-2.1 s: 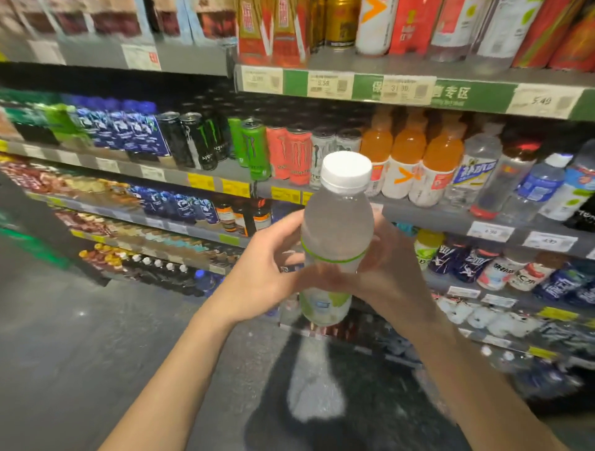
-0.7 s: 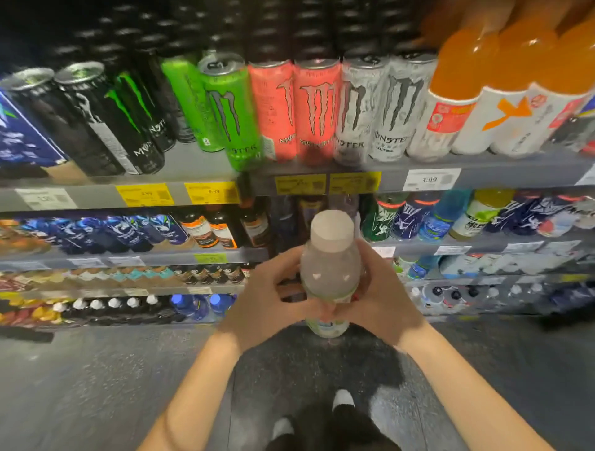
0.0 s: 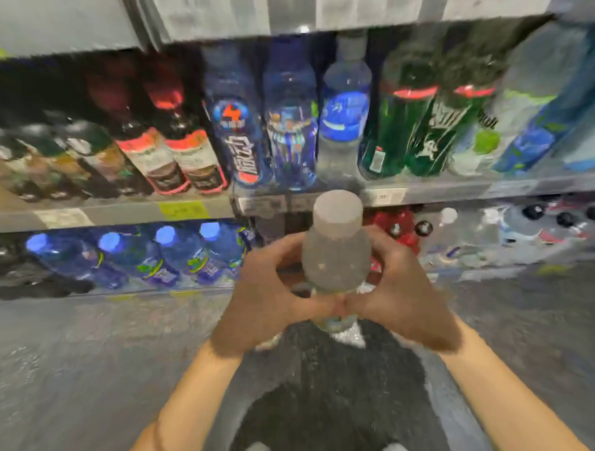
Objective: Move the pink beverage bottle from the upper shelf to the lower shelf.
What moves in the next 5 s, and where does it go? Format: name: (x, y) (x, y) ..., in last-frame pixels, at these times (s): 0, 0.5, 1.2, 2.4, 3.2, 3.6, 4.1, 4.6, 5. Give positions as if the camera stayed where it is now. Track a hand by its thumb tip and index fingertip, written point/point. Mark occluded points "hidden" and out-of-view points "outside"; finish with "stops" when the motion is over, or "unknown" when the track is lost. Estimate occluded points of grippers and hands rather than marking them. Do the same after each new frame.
cloudy white bottle with lime-green label: (336, 260) (336, 272) (349, 276) (337, 253) (331, 254) (327, 251) (328, 260) stops
tall red and gold can: hidden hidden (321, 269) (295, 281) (296, 282) (298, 280) (297, 295) (316, 284) hidden
left hand: (340, 301)/(327, 245) (337, 302)/(325, 271) (329, 280)/(322, 240) (306, 269)/(290, 240) (305, 269)/(298, 241) (307, 268)/(301, 238) (311, 273)/(303, 238) (327, 267)/(308, 187) unknown
right hand: (317, 304)/(329, 235) (326, 309)/(320, 267) (338, 291)/(341, 255) (326, 269)/(336, 235) (319, 265)/(333, 234) (320, 256)/(335, 214) (318, 270)/(318, 229) (302, 285)/(314, 241) (290, 65)/outside

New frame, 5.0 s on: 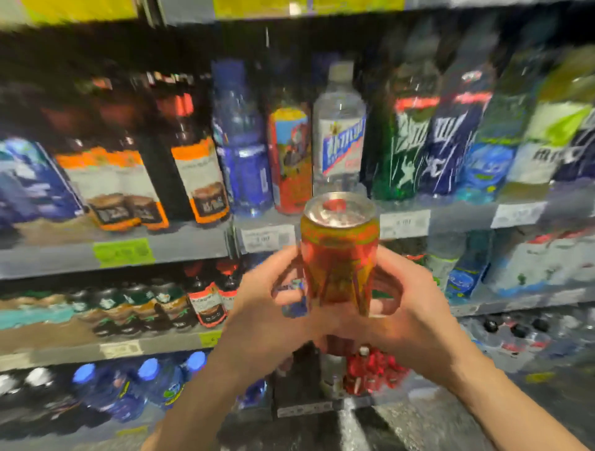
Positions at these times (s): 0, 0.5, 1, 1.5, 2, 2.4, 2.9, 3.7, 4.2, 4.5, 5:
tall red and gold can: (339, 272) hidden hidden hidden hidden hidden outside outside stops

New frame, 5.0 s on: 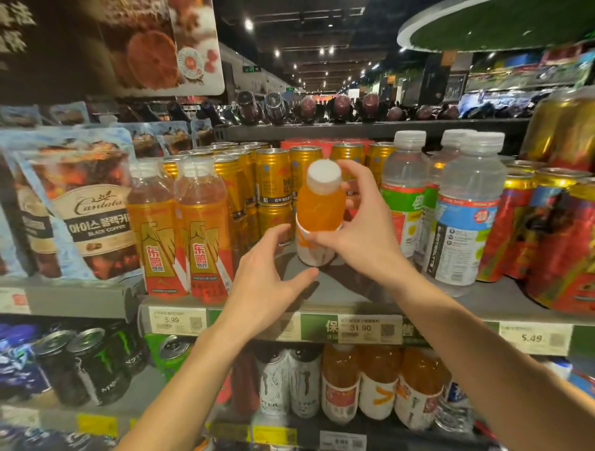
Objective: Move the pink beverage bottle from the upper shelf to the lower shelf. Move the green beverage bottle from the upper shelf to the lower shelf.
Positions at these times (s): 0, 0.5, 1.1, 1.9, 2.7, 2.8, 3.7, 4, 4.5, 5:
orange drink bottle with orange V on white label: (320, 214) (361, 233) (447, 329) (594, 427) (586, 424) (587, 424) (484, 392) (472, 386) (465, 384) (466, 385)
clear bottle with blue and yellow label: (456, 402) (456, 402) (456, 402) hidden (471, 388) (471, 403) (417, 442) (419, 432) (427, 424) (438, 420)
left hand: (318, 268)/(294, 220) (352, 282)/(335, 220) (436, 405)/(430, 307) (545, 442)/(516, 390) (503, 410)/(489, 371) (517, 430)/(492, 380) outside/(428, 393) outside/(435, 389) outside/(438, 382) (502, 449)/(449, 373)
right hand: (301, 234)/(332, 169) (342, 281)/(378, 195) (435, 399)/(489, 280) outside/(587, 378) outside/(593, 383) outside/(594, 381) (483, 411)/(483, 362) (468, 402)/(474, 346) (464, 404)/(477, 339) (469, 398)/(464, 336)

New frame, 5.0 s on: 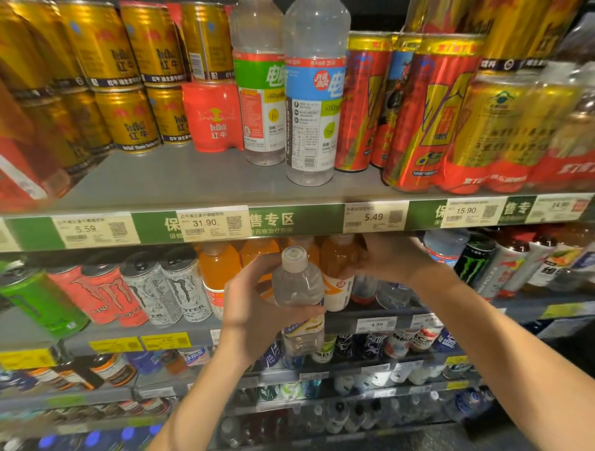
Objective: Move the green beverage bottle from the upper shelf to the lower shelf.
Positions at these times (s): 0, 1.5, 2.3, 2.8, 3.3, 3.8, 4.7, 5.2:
clear bottle with blue and yellow label: (299, 302) (568, 322) outside outside outside outside outside outside
left hand: (331, 313)/(299, 258) (574, 327)/(544, 263) outside outside outside outside outside outside
right hand: (333, 282)/(342, 231) (511, 339)/(508, 284) outside outside outside outside outside outside

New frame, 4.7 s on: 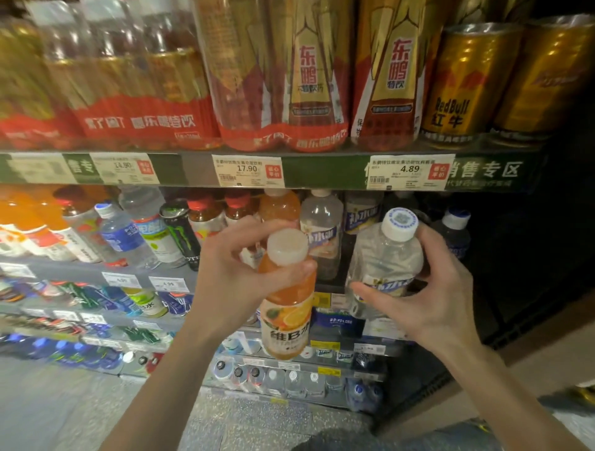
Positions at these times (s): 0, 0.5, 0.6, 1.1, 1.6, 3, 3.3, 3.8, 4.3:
clear bottle with blue and yellow label: (384, 266) (372, 244) (369, 243) (364, 237) (351, 232) hidden hidden hidden hidden
orange Vitamin B water bottle: (286, 296) (289, 298) (288, 296) (284, 282) (280, 286) (48, 307) (70, 304) (98, 320) (141, 333)
left hand: (311, 263)/(300, 224) (302, 282)/(292, 237) (301, 280)/(292, 237) (295, 261)/(283, 221) (287, 266)/(275, 222) (12, 336)/(23, 283) (43, 329)/(38, 281) (71, 341)/(78, 299) (134, 352)/(135, 321)
right hand: (351, 287)/(396, 218) (344, 268)/(385, 211) (342, 267)/(382, 215) (338, 247)/(397, 210) (272, 319)/(286, 239) outside/(8, 285) (14, 335)/(40, 281) (55, 340)/(87, 301) (107, 354)/(117, 320)

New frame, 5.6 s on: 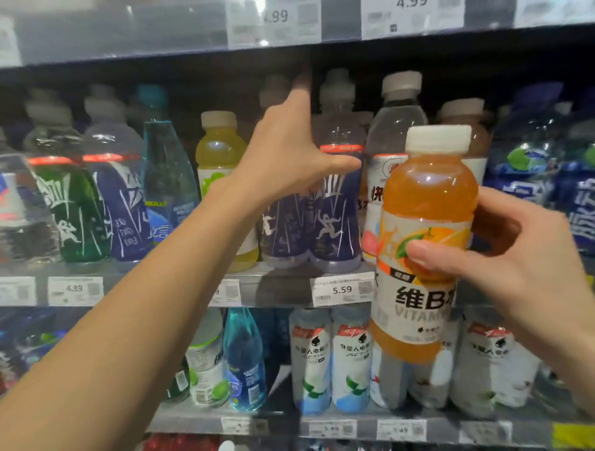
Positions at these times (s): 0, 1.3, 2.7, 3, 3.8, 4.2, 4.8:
orange Vitamin B water bottle: (423, 244) (346, 177) (348, 192) stops
sport-cap bottle with dark blue label and red band: (337, 181) (247, 235) (260, 283) (255, 290) (245, 298) (213, 349) (188, 421)
left hand: (363, 160)/(321, 102) (273, 215)/(242, 150) (256, 273)/(228, 194) (224, 290)/(232, 242) (217, 293)/(224, 261) (164, 365)/(170, 324) (130, 447)/(140, 405)
right hand: (419, 255)/(417, 196) (307, 181)/(350, 132) (217, 320)/(234, 248) (207, 318)/(225, 253) (199, 358)/(192, 267) (154, 407)/(137, 355) outside/(111, 425)

